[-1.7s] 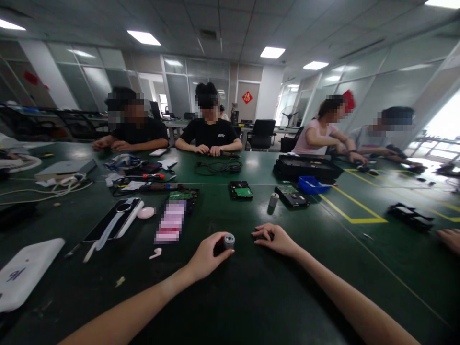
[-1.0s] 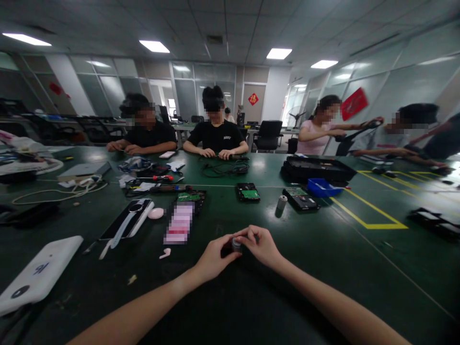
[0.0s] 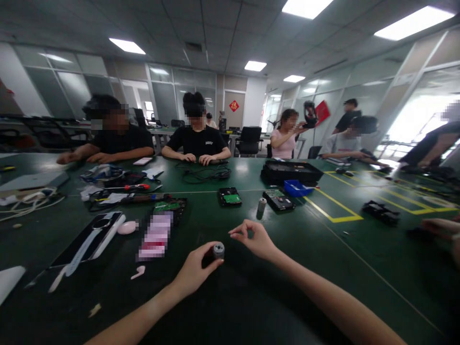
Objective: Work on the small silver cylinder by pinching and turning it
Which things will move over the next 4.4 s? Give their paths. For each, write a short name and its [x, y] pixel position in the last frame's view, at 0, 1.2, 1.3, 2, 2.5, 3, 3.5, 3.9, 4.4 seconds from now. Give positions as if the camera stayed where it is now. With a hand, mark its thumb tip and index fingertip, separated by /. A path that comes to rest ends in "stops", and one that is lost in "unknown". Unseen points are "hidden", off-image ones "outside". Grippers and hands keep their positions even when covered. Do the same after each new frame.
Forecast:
left hand: [222, 260]/[224, 244] [221, 262]/[222, 245] [221, 261]/[222, 244] [221, 262]/[223, 245] [221, 262]/[222, 246] [221, 262]/[223, 246] [221, 263]/[223, 243] [217, 251]/[224, 240] [207, 232]/[207, 230]
right hand: [233, 237]/[246, 240] [217, 250]/[231, 249] [217, 251]/[231, 249] [221, 245]/[225, 240] [246, 241]/[258, 243] [226, 242]/[239, 246] [219, 248]/[227, 249] [218, 263]/[216, 245] [219, 263]/[222, 251]

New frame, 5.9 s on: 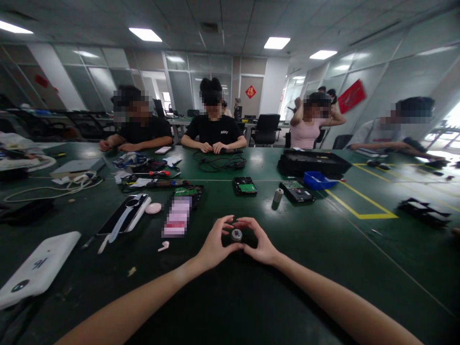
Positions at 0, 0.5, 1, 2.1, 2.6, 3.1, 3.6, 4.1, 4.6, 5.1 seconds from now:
left hand: [241, 244]/[235, 217] [240, 247]/[240, 234] stops
right hand: [241, 245]/[238, 223] [247, 235]/[246, 226] [250, 221]/[256, 223] [237, 232]/[245, 237] [236, 234]/[243, 231] [272, 228]/[282, 231] [257, 227]/[271, 232] [236, 232]/[248, 238] [240, 226]/[248, 224] [264, 219]/[276, 220]

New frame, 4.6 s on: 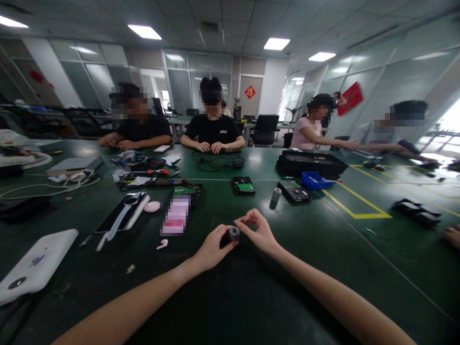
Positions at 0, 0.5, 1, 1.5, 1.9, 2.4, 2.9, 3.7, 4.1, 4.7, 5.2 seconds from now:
left hand: [236, 243]/[238, 232] [237, 243]/[238, 231] [237, 243]/[239, 231] [236, 243]/[237, 234] [236, 243]/[237, 234] [237, 243]/[238, 232] [238, 242]/[238, 231] [237, 243]/[238, 233] [236, 243]/[238, 233] [235, 232]/[239, 225] [218, 218]/[216, 214]
right hand: [239, 224]/[246, 222] [262, 217]/[273, 219] [263, 224]/[276, 224] [236, 229]/[248, 233] [234, 230]/[248, 234] [235, 230]/[246, 232] [267, 228]/[278, 232] [236, 230]/[246, 236] [237, 225]/[247, 229] [235, 243]/[231, 224] [233, 243]/[232, 227]

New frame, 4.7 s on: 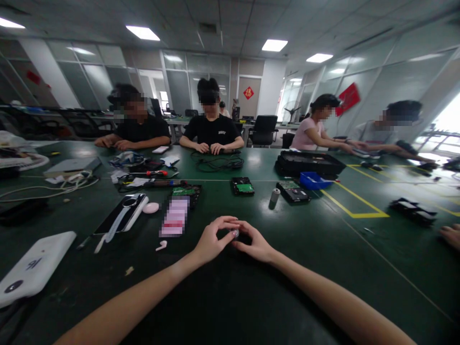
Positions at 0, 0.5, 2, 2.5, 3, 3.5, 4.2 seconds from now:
left hand: [234, 233]/[238, 226] [218, 219]/[215, 215] [238, 244]/[230, 220] [238, 244]/[236, 229] stops
right hand: [234, 244]/[230, 225] [232, 244]/[231, 228] [245, 227]/[245, 221] [242, 221]/[247, 222] [267, 230]/[277, 231] [236, 230]/[248, 235] [236, 231]/[243, 227]

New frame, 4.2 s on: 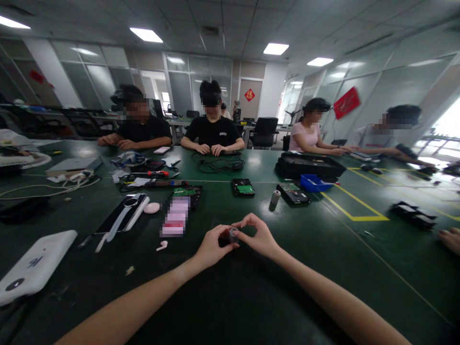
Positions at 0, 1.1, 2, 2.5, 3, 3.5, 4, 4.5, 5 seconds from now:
left hand: [238, 245]/[237, 231] [238, 246]/[237, 231] [231, 236]/[234, 222] [234, 232]/[235, 218] [216, 219]/[217, 210] [198, 224]/[207, 217] [233, 228]/[237, 224] [238, 236]/[239, 219] [238, 244]/[235, 223]
right hand: [237, 231]/[244, 227] [248, 225]/[264, 228] [236, 247]/[233, 227] [234, 245]/[231, 230] [234, 246]/[231, 230] [234, 246]/[231, 230] [233, 246]/[231, 231] [237, 246]/[235, 226] [249, 231]/[249, 221]

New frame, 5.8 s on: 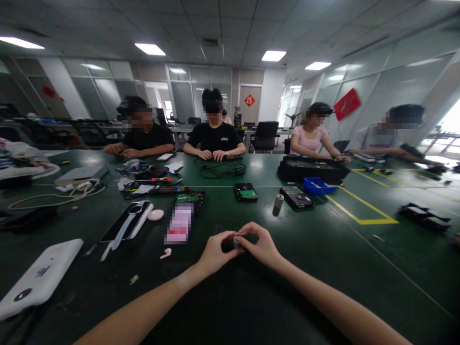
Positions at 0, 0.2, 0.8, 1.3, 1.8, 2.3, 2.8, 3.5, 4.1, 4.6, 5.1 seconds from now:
right hand: [238, 238]/[240, 235] [254, 225]/[260, 225] [266, 229]/[278, 233] [239, 238]/[252, 243] [239, 239]/[245, 235] [267, 226]/[276, 225] [267, 229]/[274, 229] [244, 229]/[250, 229] [229, 327]/[213, 319] [242, 248]/[239, 247] [240, 239]/[234, 236]

